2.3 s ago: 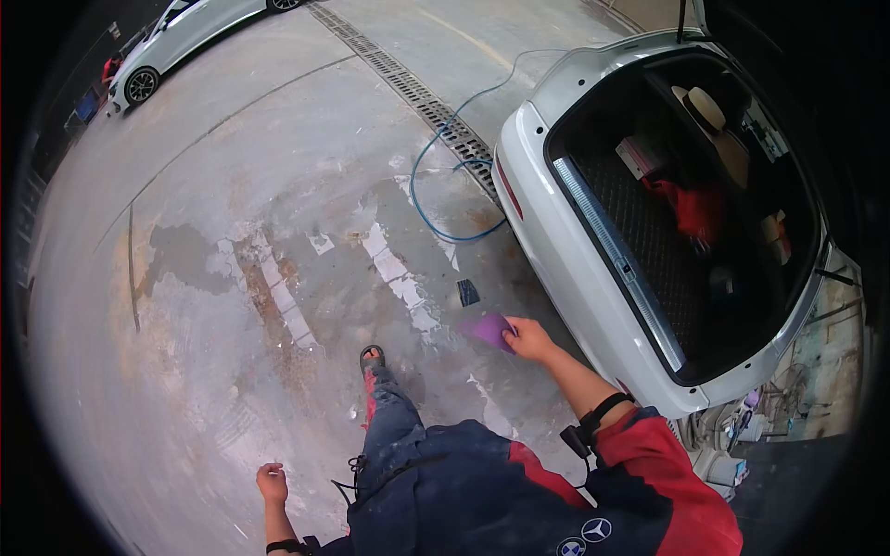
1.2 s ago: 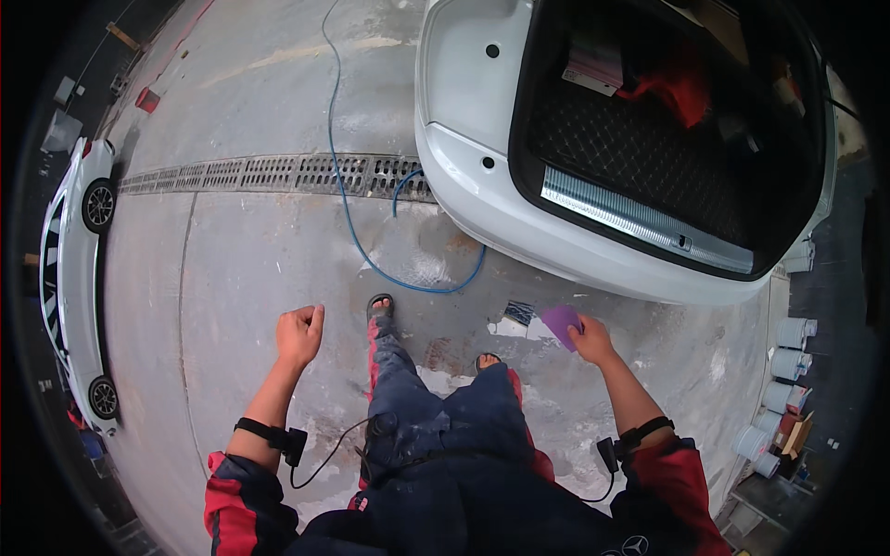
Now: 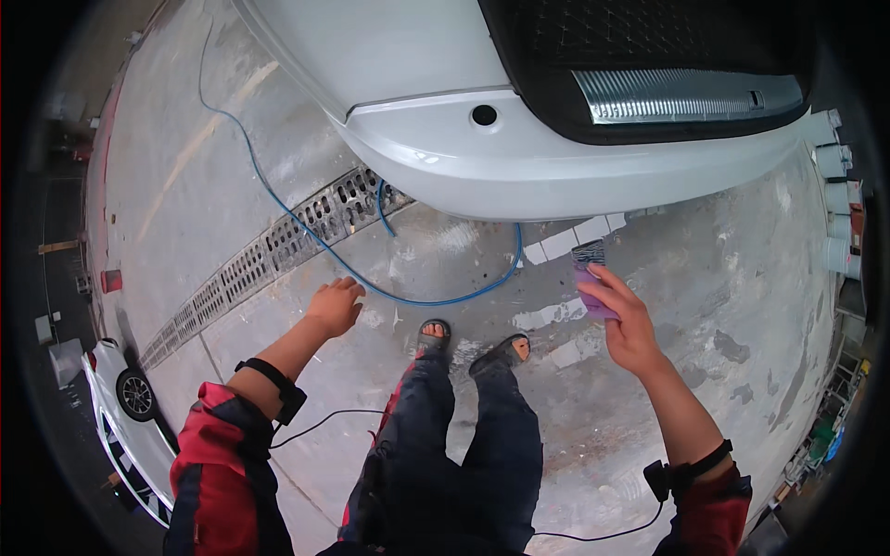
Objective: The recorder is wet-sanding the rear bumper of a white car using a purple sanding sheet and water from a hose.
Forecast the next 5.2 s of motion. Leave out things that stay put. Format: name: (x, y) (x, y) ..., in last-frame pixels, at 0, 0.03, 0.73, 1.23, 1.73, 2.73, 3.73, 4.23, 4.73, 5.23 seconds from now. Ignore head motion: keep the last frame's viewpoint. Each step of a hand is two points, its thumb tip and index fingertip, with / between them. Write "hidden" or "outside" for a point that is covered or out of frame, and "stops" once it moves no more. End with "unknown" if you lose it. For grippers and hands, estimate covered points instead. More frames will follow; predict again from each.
purple sanding sheet: (594, 295) (596, 300) (565, 241) (560, 249) (572, 235) (562, 211) (639, 184) (617, 182) (640, 185) (629, 178)
blue water hose: (494, 285) (494, 285) (377, 203) (374, 194) (429, 199) (539, 264) (624, 304) (643, 312) stops
left hand: (356, 305)/(359, 295) (356, 304)/(359, 295) (376, 235)/(386, 225) (377, 223)/(376, 223) (429, 227)/(430, 224) (568, 217)/(568, 202) (584, 218)/(606, 186) (583, 219)/(602, 189) (582, 218)/(603, 188) (582, 212)/(605, 183)
right hand: (616, 310)/(580, 280) (619, 315)/(587, 285) (569, 243)/(574, 226) (569, 249)/(575, 236) (581, 236)/(593, 222) (558, 206)/(592, 212) (628, 186)/(635, 183) (616, 181)/(629, 183) (633, 186)/(642, 188) (635, 185)/(624, 172)

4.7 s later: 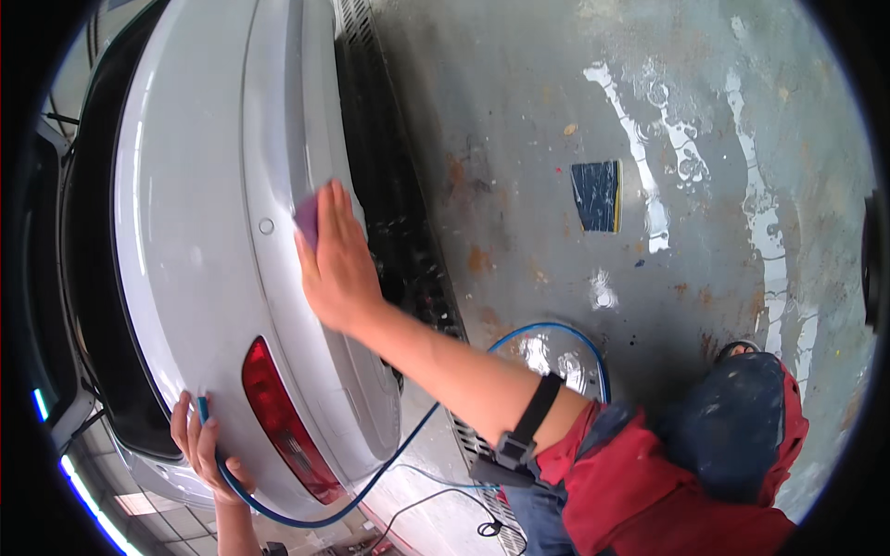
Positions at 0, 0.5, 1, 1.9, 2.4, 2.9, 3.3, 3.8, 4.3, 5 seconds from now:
purple sanding sheet: (309, 218) (341, 210) (365, 241) (345, 244) (328, 247) (325, 237) (366, 252) (365, 264) (365, 254) (371, 295)
left hand: (234, 459)/(211, 417) (227, 458)/(205, 416) (225, 463)/(202, 419) (230, 468)/(208, 427) (227, 462)/(201, 417) (227, 463)/(205, 422) (226, 462)/(203, 421) (225, 461)/(201, 419) (229, 456)/(202, 411) (233, 437)/(209, 394)
right hand: (299, 246)/(334, 194) (324, 218)/(354, 203) (368, 192)/(354, 211) (365, 201)/(340, 216) (310, 264)/(347, 228) (309, 242)/(349, 209) (365, 202)/(346, 216) (365, 214)/(343, 225) (360, 265)/(351, 251) (366, 299)/(348, 278)

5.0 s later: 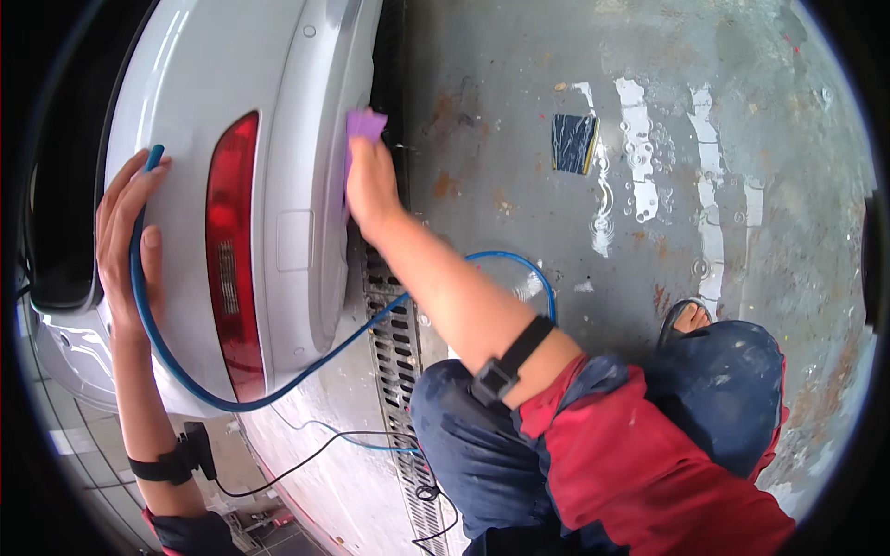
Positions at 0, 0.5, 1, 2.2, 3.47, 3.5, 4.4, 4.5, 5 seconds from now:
purple sanding sheet: (359, 142) (343, 275) (356, 281) (357, 176) (352, 220) (355, 220) (353, 221) (354, 231) (362, 238)
blue water hose: (146, 320) (186, 404) (185, 396) hidden (196, 397) (196, 396) (197, 398) (197, 398) (196, 409)
left hand: (160, 231)/(156, 182) (192, 357)/(178, 306) (192, 367)/(182, 317) unknown
right hand: (357, 137)/(339, 126) (355, 279)/(346, 248) (359, 247)/(346, 263) (356, 191)/(338, 186) (332, 217)/(340, 202) (332, 213)/(342, 200) (334, 210)/(344, 211) (345, 197)/(356, 206) (332, 200)/(343, 188)

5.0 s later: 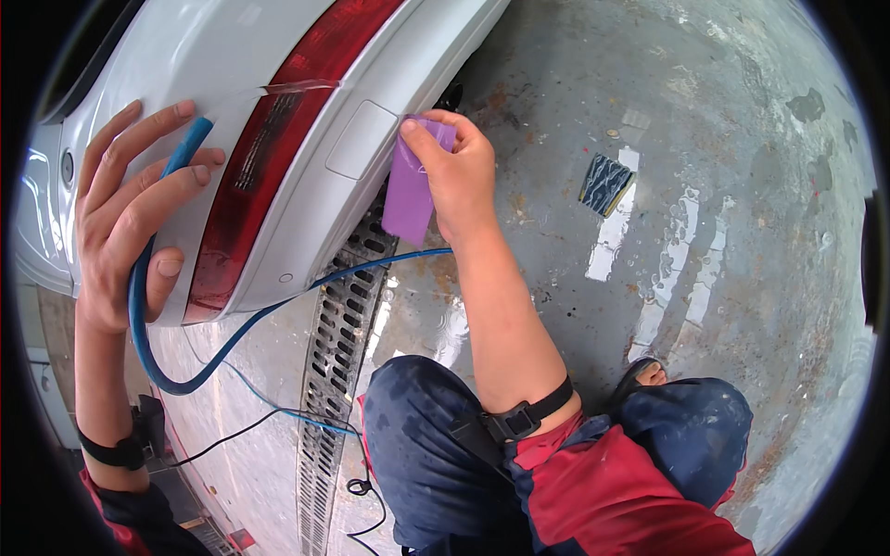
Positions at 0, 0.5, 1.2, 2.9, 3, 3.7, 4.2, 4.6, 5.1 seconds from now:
purple sanding sheet: (414, 181) (412, 188) (394, 198) (387, 234) (383, 243) (419, 186) (407, 104) (417, 110) (419, 190)
blue water hose: (138, 317) (140, 318) (143, 320) (155, 312) stops
right hand: (407, 125)/(416, 120) (405, 130)/(407, 132) (398, 126)/(405, 131) (380, 152)/(391, 162) (375, 160)/(387, 171) (406, 121)/(418, 119) (386, 98)/(397, 94) (403, 108)/(413, 107) (414, 123)/(424, 130)

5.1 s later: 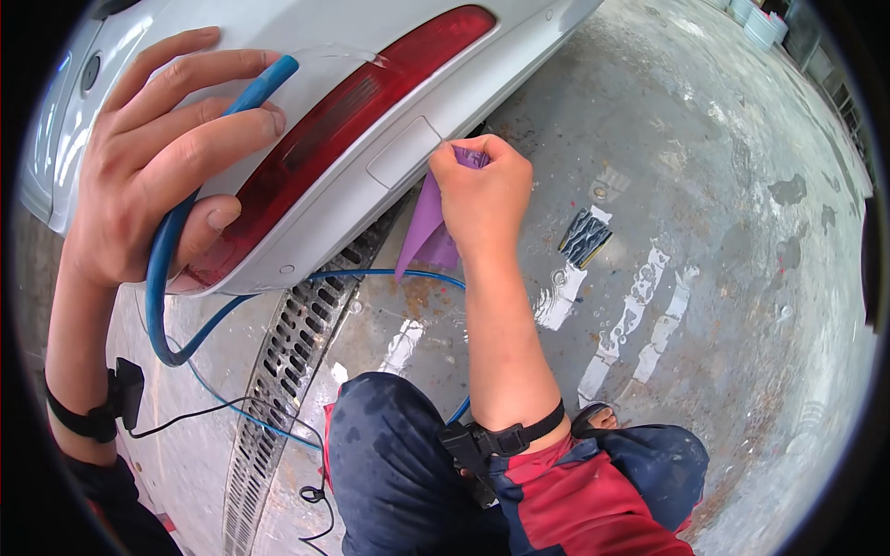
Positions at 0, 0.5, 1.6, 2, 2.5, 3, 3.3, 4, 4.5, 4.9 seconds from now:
purple sanding sheet: (434, 215) (420, 226) (428, 195) (413, 178) (416, 172) (412, 168) (413, 169) (419, 164) (459, 189) (424, 178)
blue water hose: (156, 281) (157, 274) (157, 273) (159, 284) (165, 288) (167, 288) (187, 288) (182, 313) (156, 308) (149, 290)
left hand: (236, 208)/(268, 123) (231, 206)/(266, 123) (227, 200)/(267, 124) (233, 217)/(272, 143) (245, 211)/(288, 143) (253, 216)/(294, 155) (259, 205)/(301, 148) (249, 206)/(287, 158) (224, 202)/(258, 156) (224, 201)/(253, 162)
right hand: (445, 150)/(452, 159) (439, 149)/(446, 159) (402, 182)/(407, 173) (388, 171)/(393, 161) (389, 170)/(396, 166) (386, 169)/(395, 169) (400, 178)/(410, 177) (396, 178)/(404, 176) (469, 143)/(475, 139) (444, 147)/(469, 146)

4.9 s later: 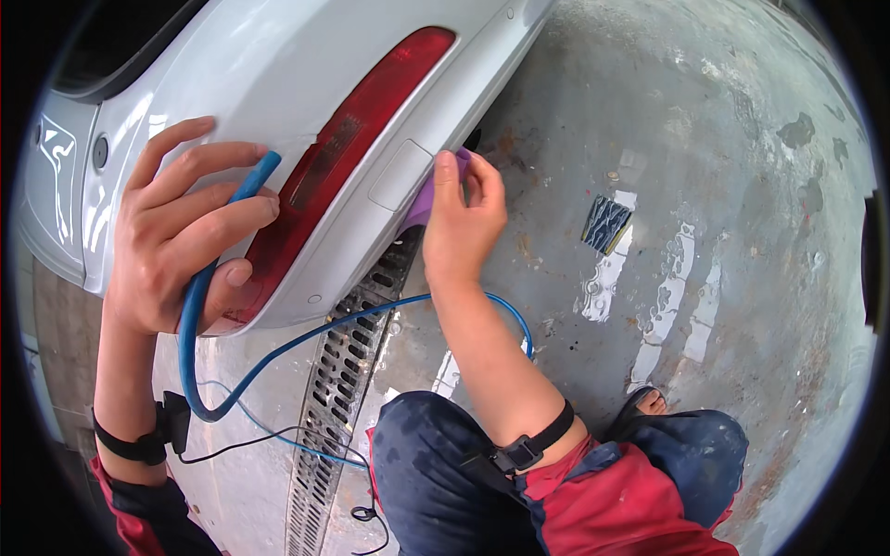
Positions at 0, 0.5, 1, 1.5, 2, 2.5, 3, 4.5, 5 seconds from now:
purple sanding sheet: (428, 195) (429, 186) (428, 244) (442, 230) (468, 187) (443, 142) (514, 43) (495, 17) (485, 42)
blue water hose: (188, 327) (188, 328) (191, 321) (191, 327) (150, 319) (174, 122) (165, 117) (191, 101) (199, 90)
left hand: (242, 245)/(262, 209) (244, 249)/(257, 212) (246, 249)/(256, 215) (244, 250)/(257, 213) (218, 238)/(249, 187) (301, 19)/(314, 6) (271, 30)/(285, 15) (277, 36)/(293, 19) (298, 29)/(310, 17)
right hand: (440, 163)/(465, 156) (395, 212)/(428, 167) (344, 224)/(382, 170) (359, 210)/(396, 157) (461, 212)/(479, 185) (385, 152)/(425, 94) (466, 43)/(496, 5) (474, 22)/(477, 35) (471, 40)/(476, 42)

